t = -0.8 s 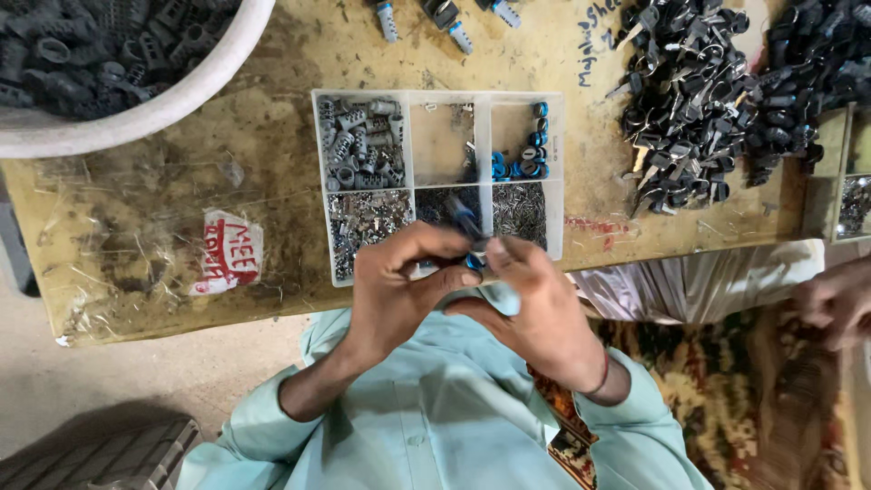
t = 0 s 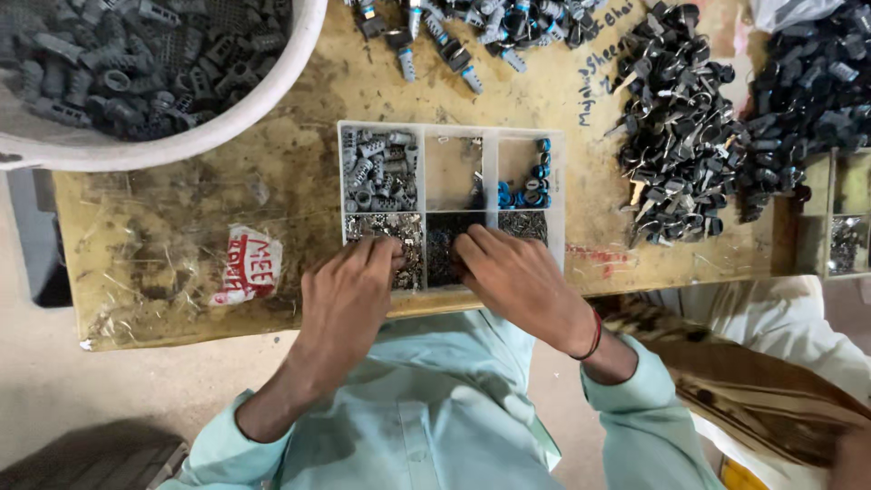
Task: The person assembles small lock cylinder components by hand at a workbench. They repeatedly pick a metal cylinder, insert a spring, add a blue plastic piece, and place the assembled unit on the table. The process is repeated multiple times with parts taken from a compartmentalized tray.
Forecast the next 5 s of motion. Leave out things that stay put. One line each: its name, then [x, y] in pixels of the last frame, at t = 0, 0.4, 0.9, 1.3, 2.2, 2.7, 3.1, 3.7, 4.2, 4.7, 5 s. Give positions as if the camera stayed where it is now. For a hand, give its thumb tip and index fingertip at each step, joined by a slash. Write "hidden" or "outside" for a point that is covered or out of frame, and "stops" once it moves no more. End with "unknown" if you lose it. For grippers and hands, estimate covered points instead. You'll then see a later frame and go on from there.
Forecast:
small metal lock plate: hidden hidden [464, 269] [469, 266] [475, 276] [464, 289] [461, 285] [471, 290] [475, 290] [475, 299] [464, 303]
left hand: [390, 266]/[392, 257] [393, 270]/[384, 265] [453, 275]/[457, 258] [459, 277]/[460, 260] [466, 288]/[467, 268] [462, 292]/[463, 286] [458, 290]/[456, 280] [469, 293]/[466, 285] [468, 294]/[469, 285] [466, 300]/[465, 293] [458, 314]/[464, 305]
right hand: [463, 269]/[465, 250] [459, 259]/[462, 249] [479, 271]/[479, 267] [477, 265]/[484, 258] [480, 278]/[492, 269] [497, 274]/[502, 264] [523, 253]/[525, 246] [533, 270]/[539, 260] [486, 298]/[489, 285] [476, 304]/[491, 289] [478, 312]/[474, 303]

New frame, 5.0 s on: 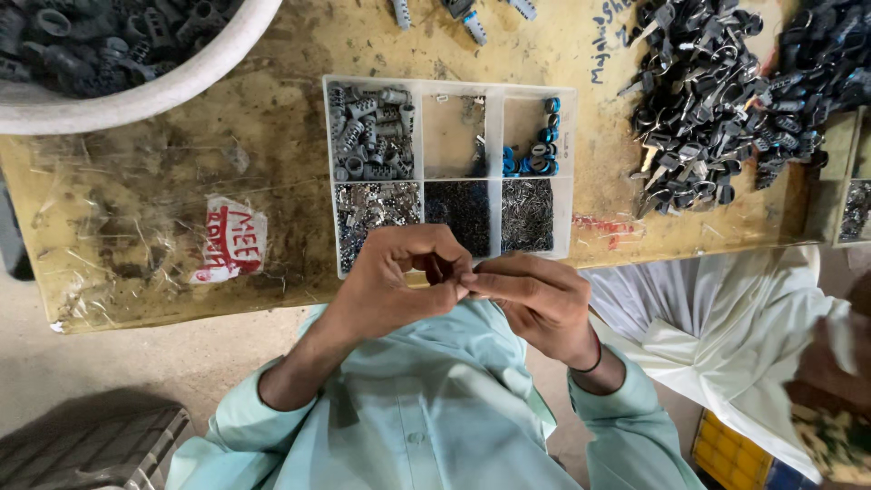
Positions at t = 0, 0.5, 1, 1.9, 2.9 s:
small metal lock plate: [465, 276] [450, 271] [436, 256] hidden hidden
grey metal lock cylinder: hidden hidden [424, 161] [451, 263] [459, 253]
left hand: [459, 288]/[465, 279] [441, 280]/[443, 271] [428, 258]/[428, 252] [442, 272]/[439, 271] [444, 261]/[450, 250]
right hand: [479, 285]/[476, 276] [466, 273]/[460, 257] [433, 169]/[428, 151] [488, 257]/[456, 250] [558, 148]/[563, 140]

